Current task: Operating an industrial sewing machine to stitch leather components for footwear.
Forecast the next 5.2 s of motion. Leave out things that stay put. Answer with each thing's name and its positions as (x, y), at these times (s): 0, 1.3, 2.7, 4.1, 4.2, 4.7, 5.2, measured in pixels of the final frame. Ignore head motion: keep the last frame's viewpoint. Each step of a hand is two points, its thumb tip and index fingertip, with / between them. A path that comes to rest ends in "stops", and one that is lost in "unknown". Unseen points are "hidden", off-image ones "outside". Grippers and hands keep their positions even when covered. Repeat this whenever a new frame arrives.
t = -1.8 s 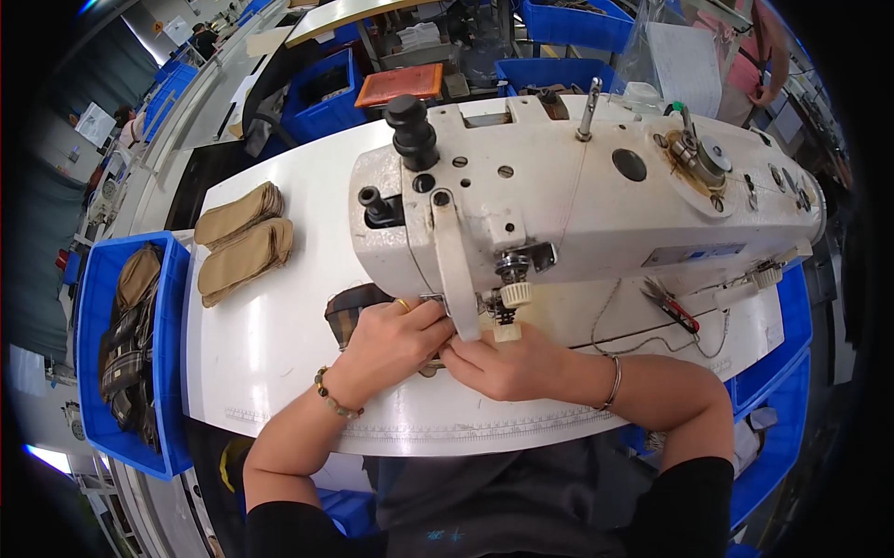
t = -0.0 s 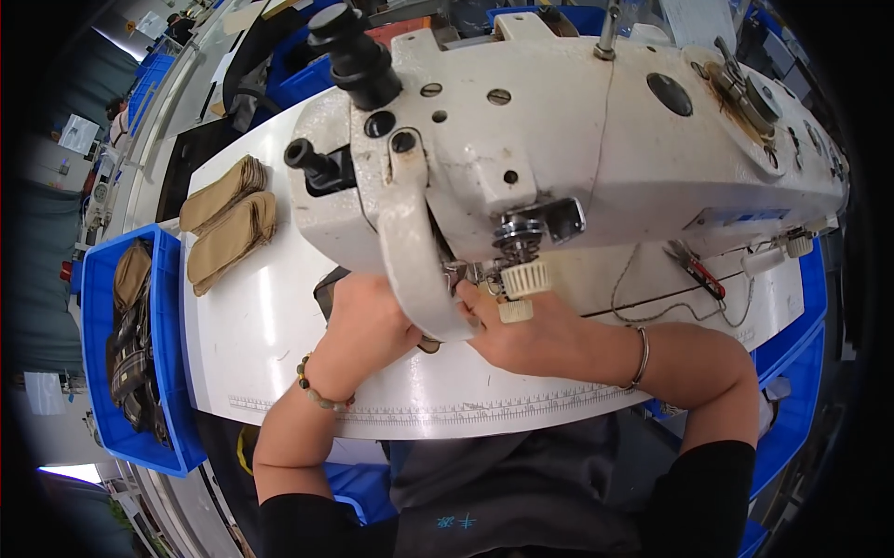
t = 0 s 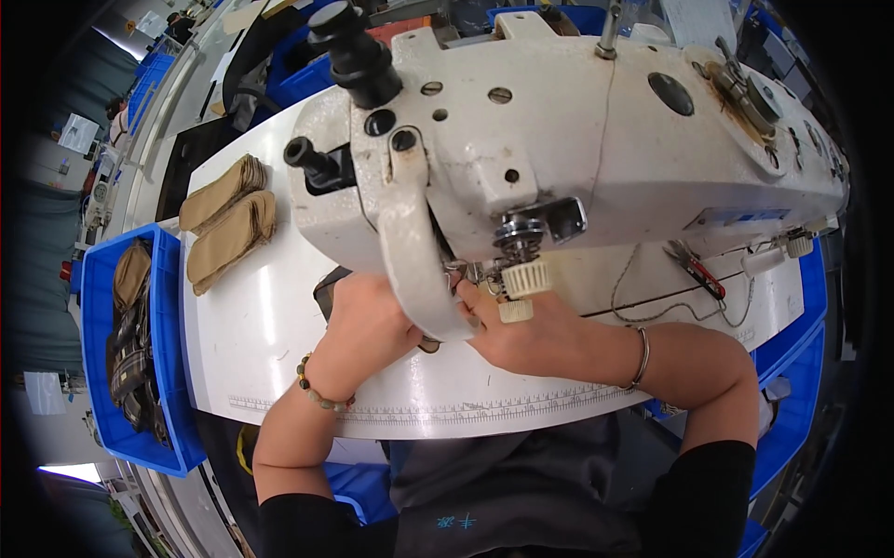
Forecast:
plaid pouch with tan lining: (332, 293) (404, 364) (433, 360) (458, 334) (461, 334) (450, 333) (448, 287)
left hand: (420, 300)/(427, 294) (438, 286)/(436, 281) (416, 292)/(410, 283) (444, 341)/(461, 320) (450, 343)/(464, 327) (440, 305)/(451, 294) (432, 339)/(456, 312)
right hand: (476, 328)/(459, 304) (482, 332)/(451, 314) (486, 351)/(479, 336) (495, 377)/(499, 360) (495, 376)/(498, 359) (491, 350)/(495, 341) (489, 345)/(490, 330)

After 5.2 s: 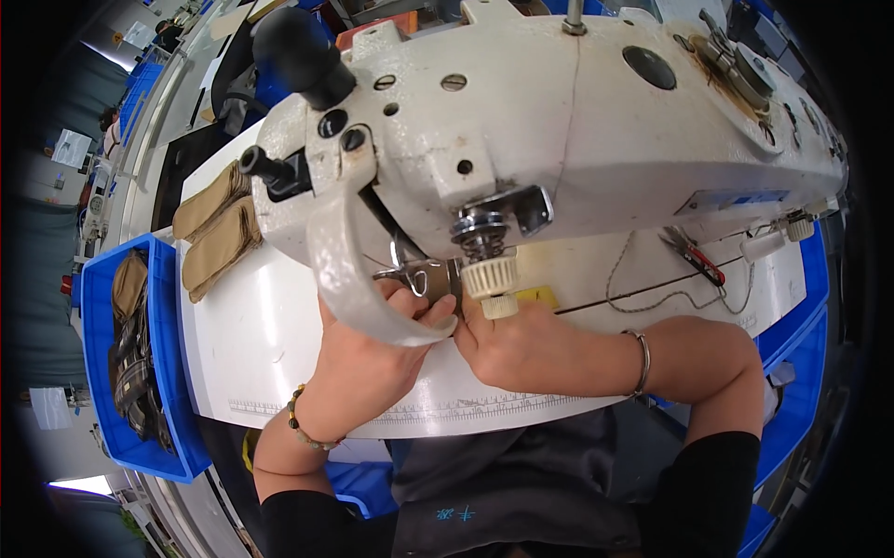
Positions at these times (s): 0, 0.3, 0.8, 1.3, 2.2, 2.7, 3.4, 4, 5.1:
plaid pouch with tan lining: (439, 283) (441, 285) (445, 287) hidden hidden hidden hidden (338, 225) (332, 242)
left hand: (424, 337)/(447, 308) (434, 337)/(446, 310) (433, 330)/(448, 316) (424, 286)/(424, 279) (423, 290)/(428, 283) (421, 280)/(424, 280) (426, 292)/(426, 272) (421, 295)/(434, 271) (417, 303)/(430, 281)
right hand: (483, 341)/(483, 325) (491, 362)/(481, 336) (488, 365)/(478, 337) (481, 327)/(459, 297) (479, 330)/(454, 301) (479, 319)/(462, 302) (476, 311)/(471, 305) (486, 295)/(498, 284) (483, 299)/(475, 291)

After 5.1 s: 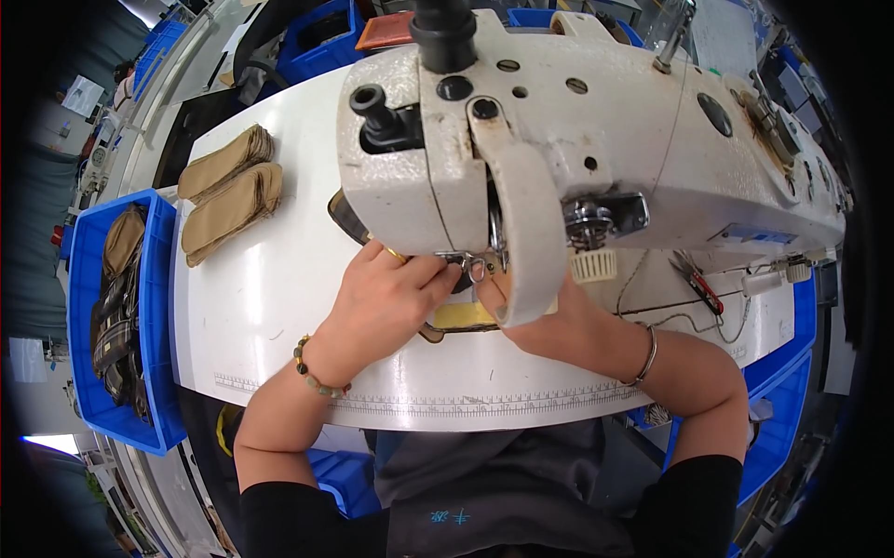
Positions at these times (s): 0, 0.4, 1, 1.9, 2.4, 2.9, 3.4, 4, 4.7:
plaid pouch with tan lining: (352, 220) (344, 239) (335, 235) (330, 240) (344, 237) (459, 369) (780, 437) hidden hidden
left hand: (432, 294)/(448, 274) (438, 301)/(447, 282) (427, 287)/(444, 270) (437, 289)/(458, 268) (425, 281)/(443, 255) (503, 424)/(529, 414) (305, 346)/(307, 338) (153, 310)/(118, 306) (176, 398)/(146, 365)
right hand: (496, 299)/(488, 290) (496, 313)/(484, 299) (502, 317)/(501, 310) (498, 325)/(506, 323) (505, 317)/(503, 307) (523, 394)/(515, 348) (770, 476)/(787, 476) (489, 353)/(477, 325) unknown

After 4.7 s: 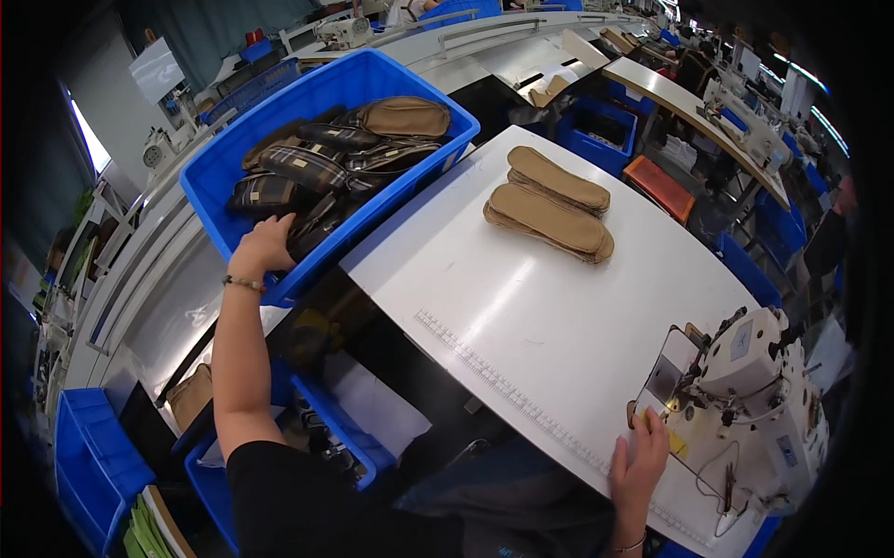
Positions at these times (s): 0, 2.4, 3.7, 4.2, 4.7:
plaid zip pouch: hidden (432, 224) (394, 228) (394, 228) hidden
plaid zip pouch: hidden (406, 165) (406, 165) (419, 159) (430, 210)
left hand: (290, 265)/(290, 212) (414, 190)/(424, 197) (387, 133)/(394, 99) (413, 176)/(406, 166) (438, 234)/(423, 197)

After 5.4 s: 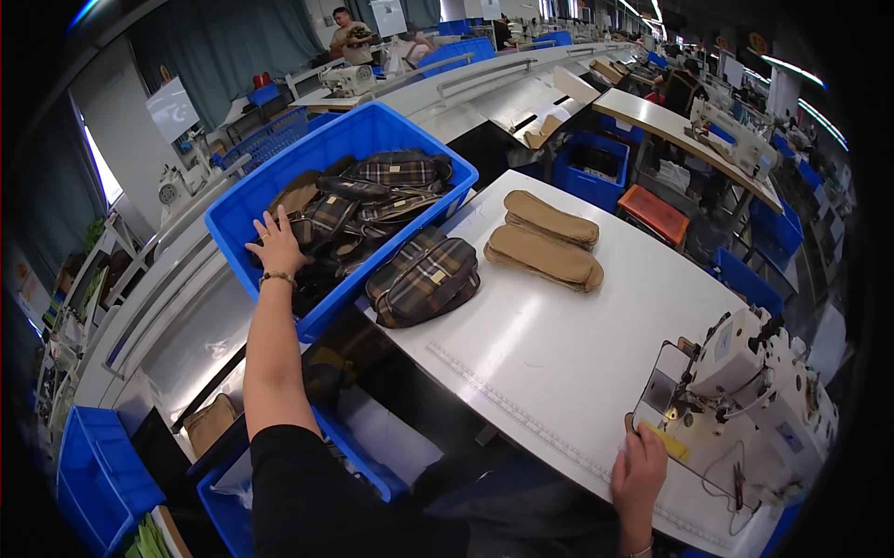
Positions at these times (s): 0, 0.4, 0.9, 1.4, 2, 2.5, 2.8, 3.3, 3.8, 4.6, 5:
plaid pouch with tan panel: (330, 216) (330, 216) (352, 206) (335, 209) (396, 198) (445, 256) stops
plaid zip pouch with label: hidden hidden hidden hidden hidden (383, 209) (427, 213) (607, 448) (591, 459) (608, 464) (599, 509)
tan oval fabric piece: hidden hidden hidden hidden hidden hidden hidden (567, 258) (545, 253) (637, 401) (637, 401)
left hand: (306, 257)/(279, 207) (303, 208)/(274, 196) (327, 228)/(333, 194) (300, 215)/(311, 194) (340, 209)/(349, 171) (413, 264)/(417, 225) (408, 233)/(422, 200) (565, 453)/(603, 421) (533, 260)/(533, 252) (632, 431)/(617, 432) (660, 437)/(634, 458)
right hand: (622, 457)/(631, 436) (627, 458)/(634, 440) (627, 461)/(634, 443) (622, 457)/(630, 436) (618, 454)/(629, 430) (612, 452)/(625, 431) (612, 453)/(625, 431) (618, 460)/(607, 445) (615, 486)/(619, 477) (631, 475)/(624, 463) (607, 517)/(603, 508)

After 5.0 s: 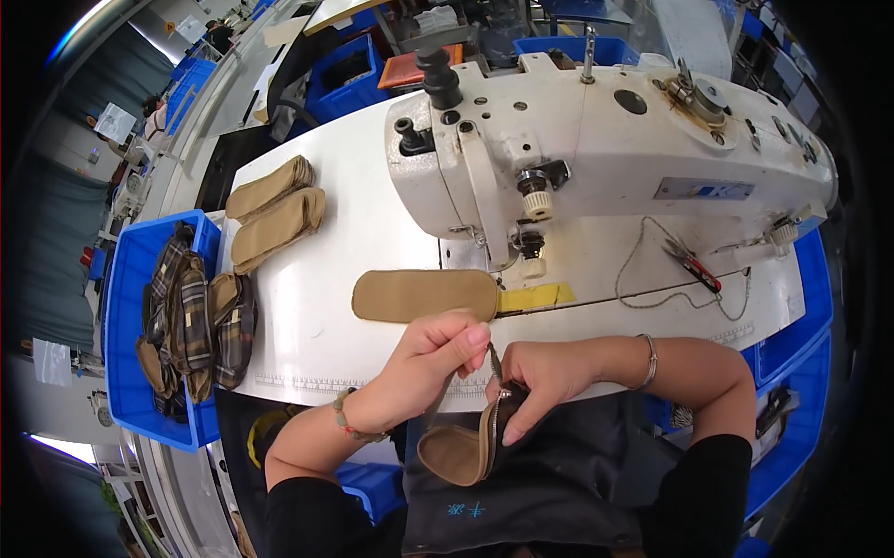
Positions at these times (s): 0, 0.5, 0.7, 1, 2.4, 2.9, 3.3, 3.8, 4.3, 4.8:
plaid zip pouch with label: (472, 437) (457, 378) (460, 387) (463, 403) (420, 317) (409, 315) (409, 312) (418, 314) (405, 313) (403, 305)
tan oval fabric piece: (425, 296) (425, 296) (425, 296) (425, 296) (444, 312) (459, 306) (471, 302) (477, 300) (461, 322) (458, 325)
left hand: (476, 322)/(468, 362) (467, 377)/(468, 359) (469, 382)/(466, 371) (443, 359)/(466, 376) (480, 283)/(473, 289) (466, 278)/(460, 280) (466, 271)/(460, 274) (484, 273)/(479, 270) (474, 282)/(461, 281) (472, 281)/(471, 278)
right hand: (502, 432)/(499, 419) (480, 367)/(481, 368) (480, 384)/(490, 387) (480, 384)/(496, 401) (484, 356)/(494, 333) (487, 362)/(478, 326) (499, 341)/(505, 331) (505, 319)/(504, 312) (504, 326)/(492, 309) (507, 320)/(494, 302)

